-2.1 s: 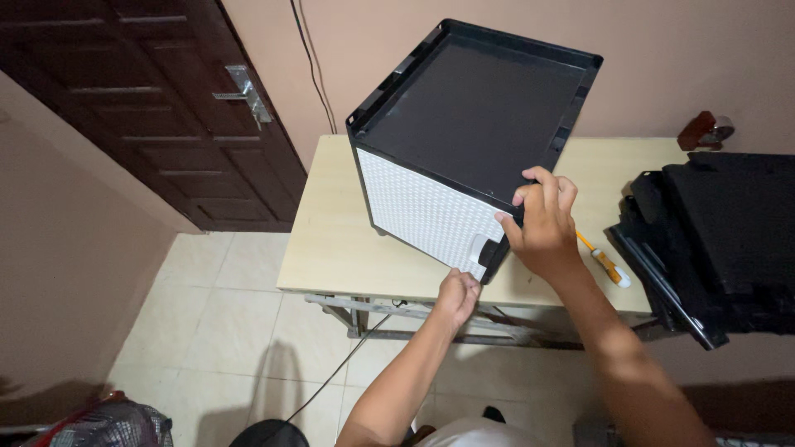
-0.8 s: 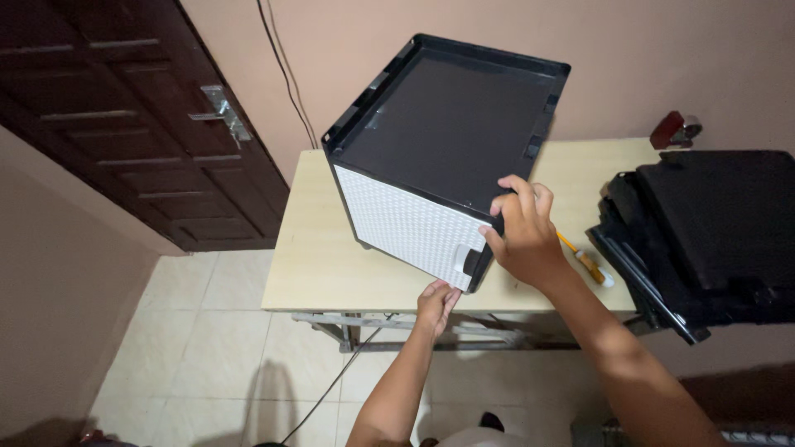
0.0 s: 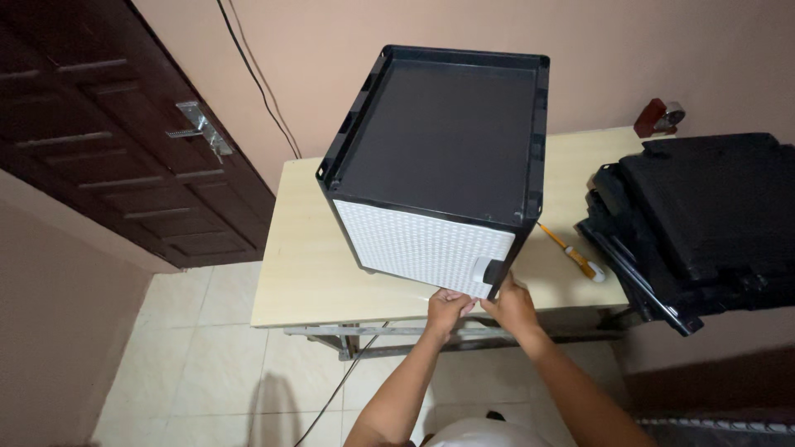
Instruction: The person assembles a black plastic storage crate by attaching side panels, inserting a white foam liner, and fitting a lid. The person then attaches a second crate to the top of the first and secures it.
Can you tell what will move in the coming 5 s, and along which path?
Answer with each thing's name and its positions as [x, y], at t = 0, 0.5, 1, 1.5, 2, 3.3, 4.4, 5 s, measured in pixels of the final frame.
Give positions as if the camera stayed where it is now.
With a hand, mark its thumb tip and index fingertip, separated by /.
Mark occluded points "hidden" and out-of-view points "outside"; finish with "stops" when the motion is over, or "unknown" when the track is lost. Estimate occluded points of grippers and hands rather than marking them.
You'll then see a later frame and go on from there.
left hand: [470, 296]/[465, 293] [472, 294]/[470, 296] [471, 287]/[464, 289] [391, 240]/[324, 218] [372, 228]/[322, 172] [363, 225]/[350, 194] [450, 255]/[436, 220] [346, 246]/[336, 209]
right hand: [482, 296]/[497, 269] [481, 296]/[488, 280] [482, 294]/[489, 283] [508, 258]/[547, 213] [518, 240]/[533, 206] [524, 218]/[545, 179] [521, 191]/[506, 140] [459, 211]/[455, 180]

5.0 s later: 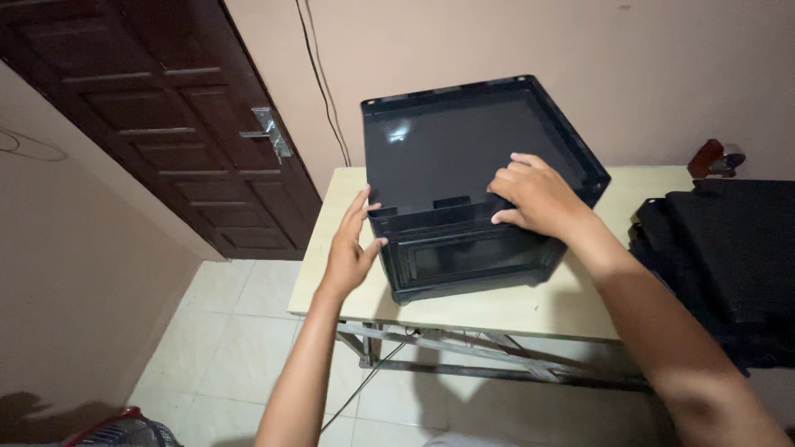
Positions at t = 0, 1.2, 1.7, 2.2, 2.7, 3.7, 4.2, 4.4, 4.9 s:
black plastic crate with white door: [472, 192] [471, 241] stops
black plastic side panel with tabs: [740, 255] outside outside outside outside [480, 195] [494, 89] [491, 97] [491, 104]
left hand: [384, 241]/[379, 205] [482, 328]/[441, 296] [530, 342]/[505, 304] [561, 338]/[547, 297] [524, 271]/[504, 218] [346, 196]/[355, 182] [354, 106]/[359, 93] [355, 104]/[360, 91] [355, 115]/[356, 97]
right hand: [494, 221]/[492, 192] [761, 315]/[757, 324] [748, 321]/[748, 319] [739, 385]/[742, 368] [755, 440]/[748, 405] [677, 317]/[671, 283] [641, 190]/[652, 163] [625, 195]/[632, 170] [617, 207]/[623, 183]

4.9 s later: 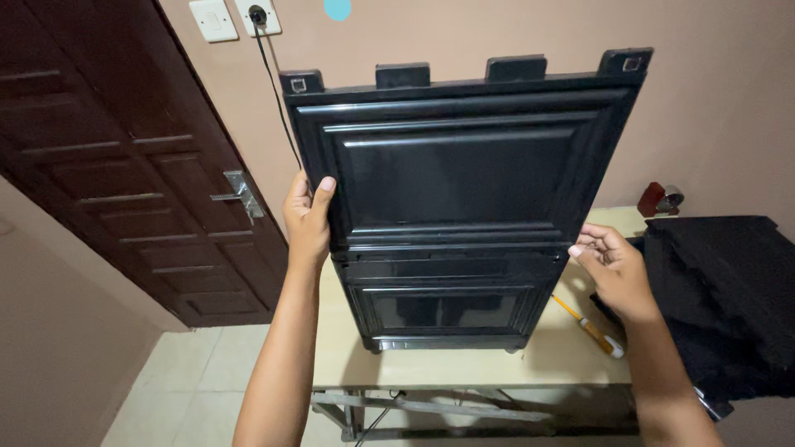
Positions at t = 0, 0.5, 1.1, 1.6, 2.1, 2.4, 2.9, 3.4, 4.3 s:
left hand: [329, 181]/[329, 164] [330, 227]/[329, 212] [334, 253]/[338, 241] [336, 251]/[341, 242] stops
right hand: [575, 250]/[576, 229] [570, 241]/[570, 221] [564, 251]/[567, 231] [562, 247]/[563, 227] stops

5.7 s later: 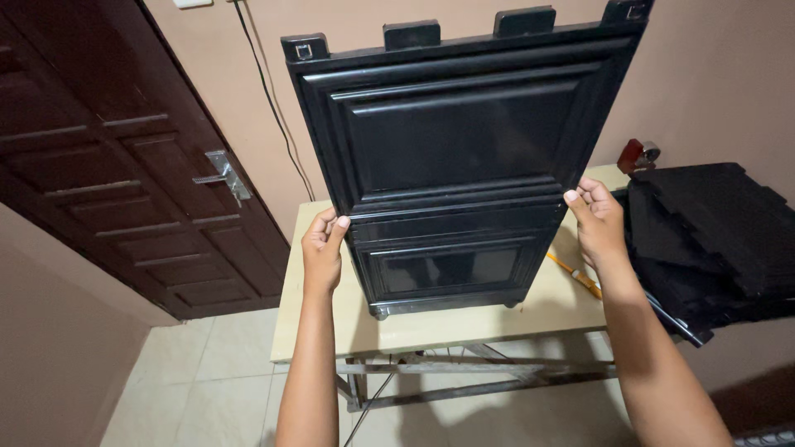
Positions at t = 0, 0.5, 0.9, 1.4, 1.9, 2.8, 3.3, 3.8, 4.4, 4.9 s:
black plastic side panel with tabs: [457, 132] [456, 133] [463, 132] [482, 131] [493, 125] [487, 127] [498, 123] [491, 127] [482, 127] [500, 123]
left hand: [344, 219]/[346, 206] [345, 216]/[327, 199] [493, 151]/[486, 84] [668, 54]/outside [687, 47]/outside [670, 50]/outside [662, 31]/outside [659, 46]/outside [655, 41]/outside outside

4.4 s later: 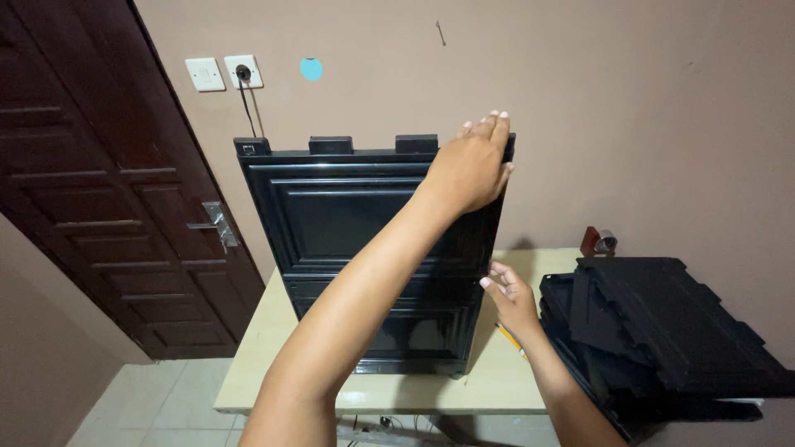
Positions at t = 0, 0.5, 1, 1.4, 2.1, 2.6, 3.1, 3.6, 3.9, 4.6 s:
yellow and white screwdriver: [513, 341] [513, 341] [513, 341] [513, 341] [513, 341] [513, 341] [513, 348] [513, 354] [530, 367] [504, 377]
left hand: [512, 165]/[502, 110] [321, 130]/[276, 99] [313, 289]/[281, 264] [313, 286]/[282, 261] [313, 286]/[280, 258] [313, 288]/[280, 262] stops
right hand: [484, 282]/[485, 264] [486, 279]/[488, 261] [561, 12]/[572, 82] [489, 48]/[519, 88] [512, 43]/[535, 88] [521, 253]/[521, 229] [473, 293]/[481, 270] [506, 372]/[519, 340] [535, 381]/[535, 377] [523, 401]/[497, 394]

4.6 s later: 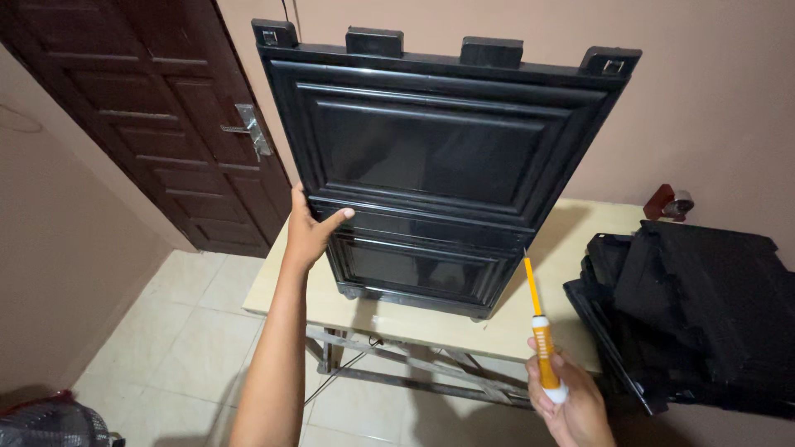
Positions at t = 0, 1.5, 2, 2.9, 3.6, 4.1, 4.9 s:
yellow and white screwdriver: [542, 330] [551, 323] [553, 316] [539, 311] [532, 307] stops
left hand: [349, 211]/[317, 178] [347, 211]/[315, 176] [345, 213]/[312, 175] [349, 213]/[315, 174] [349, 212]/[316, 173] [343, 215]/[309, 177] [325, 204]/[317, 180]
right hand: [559, 358]/[530, 345] [558, 352]/[554, 341] [546, 328]/[558, 321] [532, 323]/[548, 311] [591, 107]/[636, 63] [580, 106]/[609, 56] [561, 109]/[576, 115]

